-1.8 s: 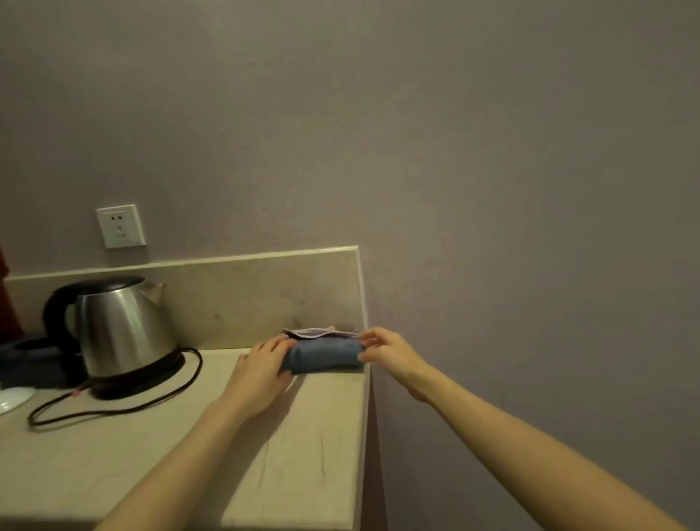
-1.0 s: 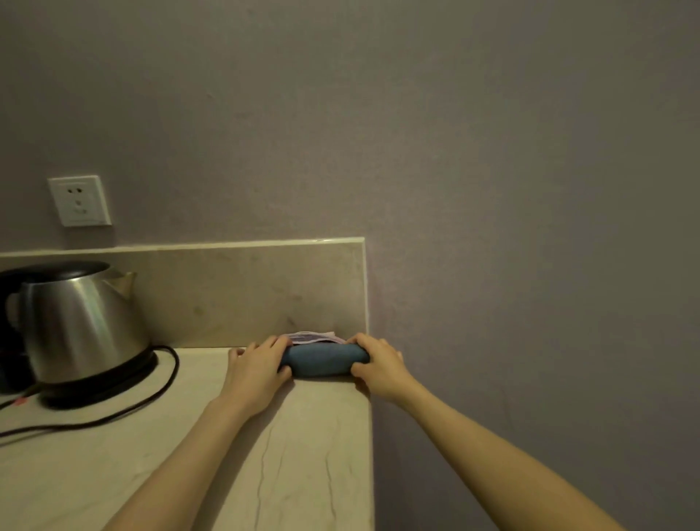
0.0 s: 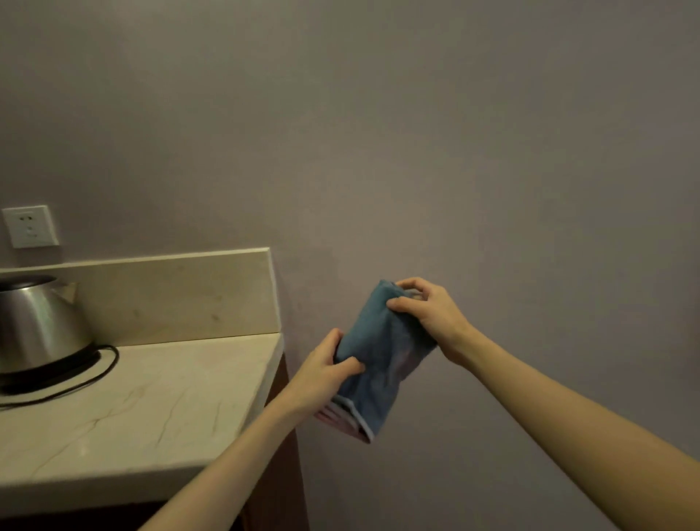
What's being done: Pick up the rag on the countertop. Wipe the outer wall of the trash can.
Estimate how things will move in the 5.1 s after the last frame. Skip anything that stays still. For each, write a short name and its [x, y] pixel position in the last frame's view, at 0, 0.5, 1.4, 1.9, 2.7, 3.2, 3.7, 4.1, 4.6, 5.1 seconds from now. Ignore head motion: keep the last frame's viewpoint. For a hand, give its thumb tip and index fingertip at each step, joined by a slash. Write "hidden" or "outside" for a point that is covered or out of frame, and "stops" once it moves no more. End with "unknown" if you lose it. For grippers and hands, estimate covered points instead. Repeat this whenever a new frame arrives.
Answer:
folded blue and pink rag: [377, 359] [508, 364] [532, 422] [509, 506] outside outside outside outside outside outside
left hand: [363, 364]/[355, 355] [493, 362]/[499, 342] [485, 430]/[483, 417] [443, 499]/[448, 495] outside outside outside outside outside outside
right hand: [386, 304]/[388, 294] [544, 331]/[522, 340] [530, 404]/[528, 390] [506, 490]/[505, 479] outside outside outside outside outside outside

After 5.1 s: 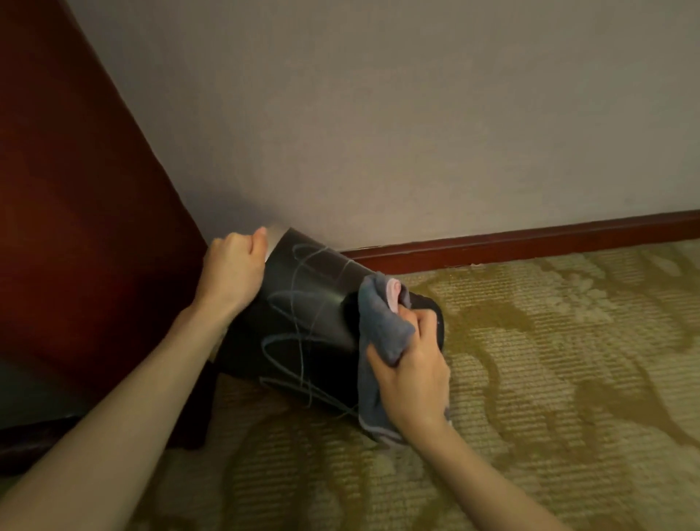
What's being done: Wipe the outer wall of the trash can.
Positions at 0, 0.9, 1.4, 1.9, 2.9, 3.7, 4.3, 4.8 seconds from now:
folded blue and pink rag: [383, 353] [438, 308] [383, 333] [359, 325] [391, 284] [357, 296] [393, 261] [371, 286]
black trash can with silver rim: [324, 334] [343, 347] [333, 332] [332, 335] [342, 345] [350, 335] [356, 345] [356, 337]
left hand: [258, 224]/[248, 270] [308, 249]/[291, 278] [302, 228]/[289, 260] [285, 237]/[269, 273] [292, 245]/[281, 280] [306, 236]/[300, 272] [328, 251]/[317, 292] [327, 229]/[329, 259]
right hand: [366, 342]/[387, 313] [423, 285]/[443, 287] [375, 322]/[405, 298] [349, 300]/[370, 286] [385, 251]/[402, 255] [357, 256]/[378, 252] [371, 237]/[386, 243] [361, 248]/[376, 248]

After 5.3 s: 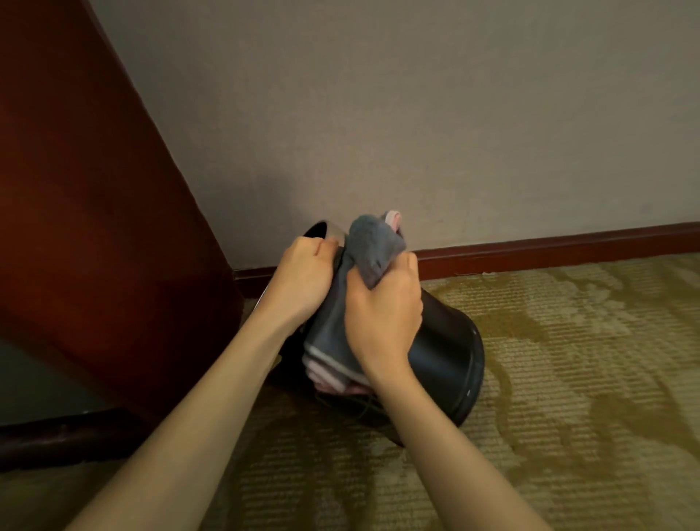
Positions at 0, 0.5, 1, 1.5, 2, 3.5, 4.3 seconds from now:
folded blue and pink rag: [350, 303] [349, 255] [418, 300] [346, 277] [440, 319] [623, 436] [583, 443]
black trash can with silver rim: [366, 339] [347, 339] [331, 348] [355, 347] [371, 341] [461, 389] [464, 398]
left hand: [330, 234]/[330, 270] [293, 246]/[283, 270] [262, 257]/[275, 292] [302, 249]/[297, 279] [367, 237]/[357, 269] [577, 383]/[559, 381] [474, 423]/[429, 403]
right hand: [353, 262]/[369, 249] [340, 225]/[355, 226] [410, 274]/[425, 272] [338, 235]/[353, 231] [431, 283]/[450, 272] [615, 390]/[629, 403] [578, 401]/[588, 412]

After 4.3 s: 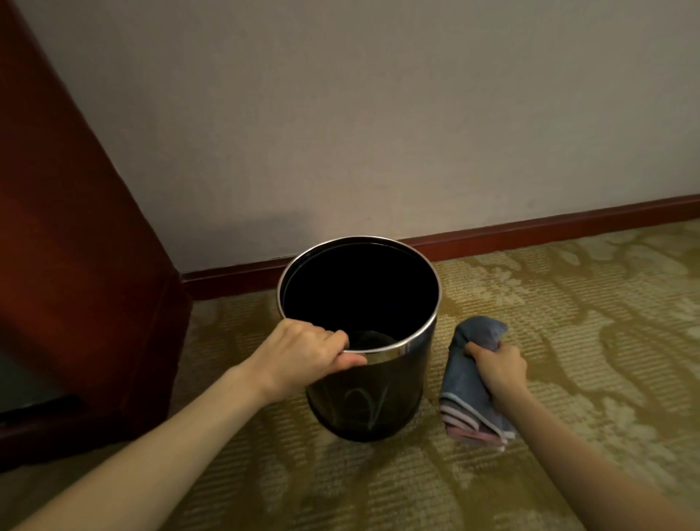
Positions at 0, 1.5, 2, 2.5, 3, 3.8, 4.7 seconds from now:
folded blue and pink rag: [472, 380] [350, 284] [305, 321] [340, 297] [364, 276] [321, 307] [327, 246]
black trash can with silver rim: [361, 337] [274, 308] [264, 305] [270, 301] [281, 296] [286, 292] [285, 288]
left hand: [364, 350]/[338, 348] [223, 239]/[226, 264] [195, 241]/[201, 272] [232, 246]/[218, 282] [260, 243]/[238, 277] [258, 230]/[243, 260] [250, 226]/[234, 256]
right hand: [468, 348]/[476, 357] [341, 257]/[352, 261] [293, 323]/[315, 300] [332, 267]/[349, 268] [350, 249]/[365, 256] [312, 301]/[336, 292] [309, 220]/[327, 226]

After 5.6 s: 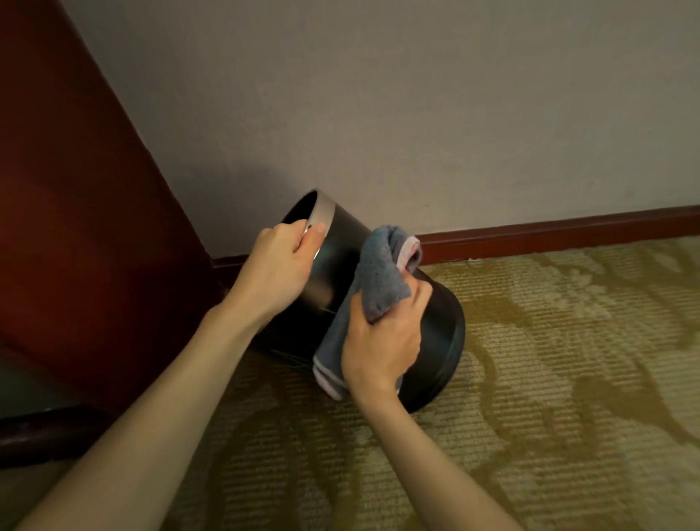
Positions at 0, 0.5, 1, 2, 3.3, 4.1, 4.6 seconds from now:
folded blue and pink rag: [366, 303] [373, 241] [364, 240] [367, 308] [349, 248] [450, 317] [522, 375]
black trash can with silver rim: [350, 303] [342, 310] [340, 313] [317, 299] [343, 309] [342, 315] [395, 329]
left hand: [319, 219]/[298, 258] [315, 231]/[293, 268] [306, 238]/[294, 277] [260, 219]/[266, 257] [296, 229]/[283, 270] [291, 232]/[280, 275] [437, 259]/[418, 295]
right hand: [356, 287]/[384, 275] [360, 202]/[374, 210] [356, 203]/[369, 209] [353, 297]/[381, 273] [343, 206]/[352, 203] [447, 286]/[466, 279] [523, 337]/[538, 333]

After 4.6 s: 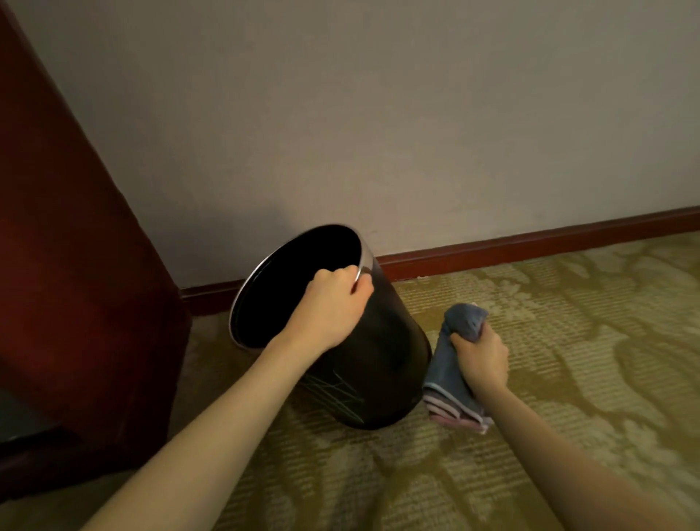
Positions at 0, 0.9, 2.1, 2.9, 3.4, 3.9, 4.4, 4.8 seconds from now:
folded blue and pink rag: [455, 368] [492, 408] [471, 390] [396, 326] [367, 305] [346, 326] [323, 360] [342, 324]
black trash can with silver rim: [336, 327] [388, 344] [325, 352] [295, 360] [284, 356] [281, 356] [282, 351] [279, 356]
left hand: [366, 270]/[352, 298] [394, 362]/[370, 341] [397, 318]/[378, 323] [243, 254]/[238, 283] [224, 259]/[217, 291] [212, 253]/[208, 280] [215, 249]/[212, 280] [214, 256]/[214, 291]
right hand: [453, 335]/[466, 331] [493, 374]/[509, 365] [468, 354]/[479, 345] [386, 295]/[394, 292] [347, 281]/[369, 284] [334, 292]/[351, 286] [315, 352]/[328, 334] [326, 289]/[345, 283]

